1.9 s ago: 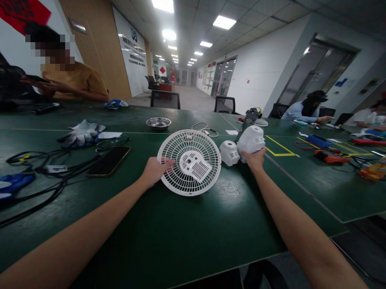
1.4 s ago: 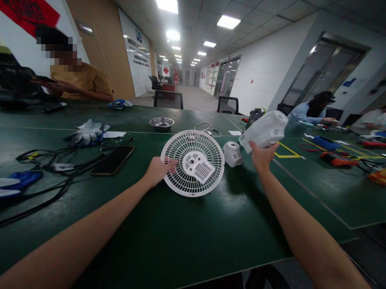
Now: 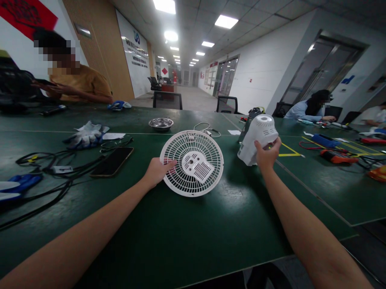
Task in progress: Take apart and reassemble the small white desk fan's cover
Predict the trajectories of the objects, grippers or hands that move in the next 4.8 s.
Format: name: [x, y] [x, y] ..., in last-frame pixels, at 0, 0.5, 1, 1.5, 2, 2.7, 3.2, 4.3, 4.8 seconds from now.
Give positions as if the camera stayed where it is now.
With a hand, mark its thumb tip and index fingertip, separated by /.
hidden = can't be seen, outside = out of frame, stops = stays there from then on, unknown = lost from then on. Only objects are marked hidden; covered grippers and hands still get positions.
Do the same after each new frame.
white fan grille with motor: [192, 163] [192, 163] [192, 163] [191, 161] [190, 174] [187, 180] [187, 180] [187, 186] [187, 188]
small white vented motor cover: [264, 132] [223, 142] [214, 151] [213, 150] [213, 150] [213, 152] [214, 148] [197, 166] [197, 166]
left hand: [176, 162]/[176, 162] [176, 162]/[176, 162] [177, 162]/[176, 163] [173, 159]/[174, 159] [165, 150]/[176, 160] [173, 159]/[174, 156] [173, 159]/[174, 156] [180, 176]/[188, 162] [190, 181]/[189, 164]
right hand: [256, 141]/[275, 135] [223, 152]/[232, 144] [218, 159]/[224, 150] [208, 160]/[200, 163] [207, 170]/[212, 152] [214, 161]/[220, 143] [226, 149]/[216, 149] [205, 180]/[202, 154] [202, 178]/[201, 155]

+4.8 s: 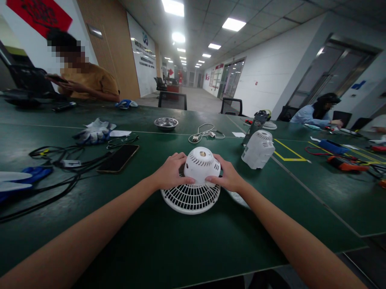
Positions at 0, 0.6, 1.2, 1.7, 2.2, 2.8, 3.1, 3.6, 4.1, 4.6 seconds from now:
left hand: [194, 181]/[194, 164] [194, 182]/[194, 167] [193, 181]/[194, 166] [191, 174]/[194, 161] [195, 189]/[188, 147] [196, 188]/[194, 152] [196, 187]/[194, 152] [197, 187]/[196, 151] [203, 188]/[196, 150] [196, 177]/[195, 156]
right hand: [206, 179]/[206, 156] [206, 180]/[207, 156] [205, 180]/[207, 156] [204, 175]/[209, 152] [208, 186]/[207, 154] [211, 187]/[206, 156] [211, 187]/[206, 155] [211, 186]/[207, 157] [200, 183]/[209, 151] [206, 178]/[213, 148]

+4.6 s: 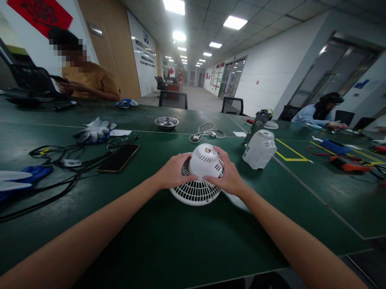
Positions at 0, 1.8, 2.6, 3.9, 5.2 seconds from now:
white fan grille with motor: [195, 181] hidden [194, 183] [193, 180] [194, 192]
right hand: [207, 178]/[214, 147] [206, 182]/[210, 149] [211, 185]/[207, 155] [204, 180]/[210, 154] [210, 183]/[212, 149]

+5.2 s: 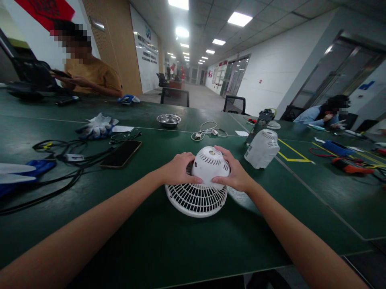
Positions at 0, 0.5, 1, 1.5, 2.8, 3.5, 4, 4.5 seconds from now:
white fan grille with motor: [196, 189] [196, 190] [195, 189] [199, 181] [198, 172] [204, 163] [201, 163] [198, 162]
small white vented motor cover: [210, 166] [210, 166] [209, 167] [206, 165] [211, 156] [216, 164] [238, 151] [238, 153]
left hand: [202, 182]/[199, 165] [202, 181]/[200, 164] [200, 182]/[201, 164] [202, 187]/[199, 142] [180, 151]/[182, 154] [189, 156]/[188, 156] [188, 158]/[185, 157] [186, 158]/[183, 157]
right hand: [213, 182]/[215, 147] [213, 181]/[214, 146] [211, 183]/[213, 151] [215, 181]/[212, 151] [212, 172]/[221, 143] [219, 160]/[212, 162] [237, 157]/[243, 145] [253, 154]/[272, 147]

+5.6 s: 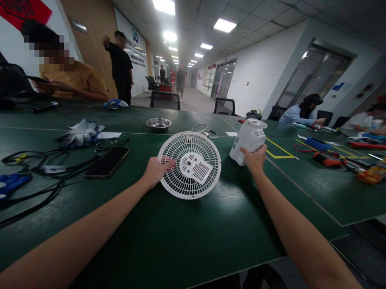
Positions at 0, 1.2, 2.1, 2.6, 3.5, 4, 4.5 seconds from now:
white fan grille with motor: [189, 165] [189, 165] [190, 165] [189, 161] [184, 177] stops
small white vented motor cover: [253, 134] [261, 133] [220, 151] [217, 152] [217, 152] [217, 150] [208, 147]
left hand: [176, 161]/[174, 160] [176, 161]/[174, 161] [176, 161]/[174, 161] [170, 154]/[171, 156] [169, 159]/[174, 159] stops
right hand: [241, 148]/[257, 143] [251, 144]/[273, 136] [219, 155]/[226, 147] [209, 158]/[204, 157] [209, 166]/[211, 150] [223, 154]/[228, 147] [220, 151]/[219, 145]

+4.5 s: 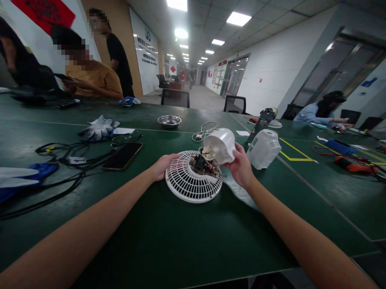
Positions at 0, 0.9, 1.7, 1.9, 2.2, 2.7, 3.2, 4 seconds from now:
white fan grille with motor: [194, 175] [195, 180] [193, 186] [193, 185] [193, 186] [201, 177] [200, 183] [200, 179]
small white vented motor cover: [220, 146] [207, 161] [206, 163] [206, 162] [206, 163] [204, 161] [204, 167] [205, 167]
left hand: [181, 156]/[185, 156] [197, 175]/[197, 157] [198, 175]/[197, 163] [198, 176]/[197, 163] [195, 178]/[197, 162] [198, 180]/[197, 141] [198, 187]/[201, 149] [198, 184]/[200, 149]
right hand: [233, 151]/[231, 144] [213, 174]/[217, 148] [210, 178]/[215, 148] [211, 178]/[214, 148] [210, 179]/[214, 148] [211, 180]/[215, 148] [209, 188]/[211, 153] [215, 181]/[213, 152]

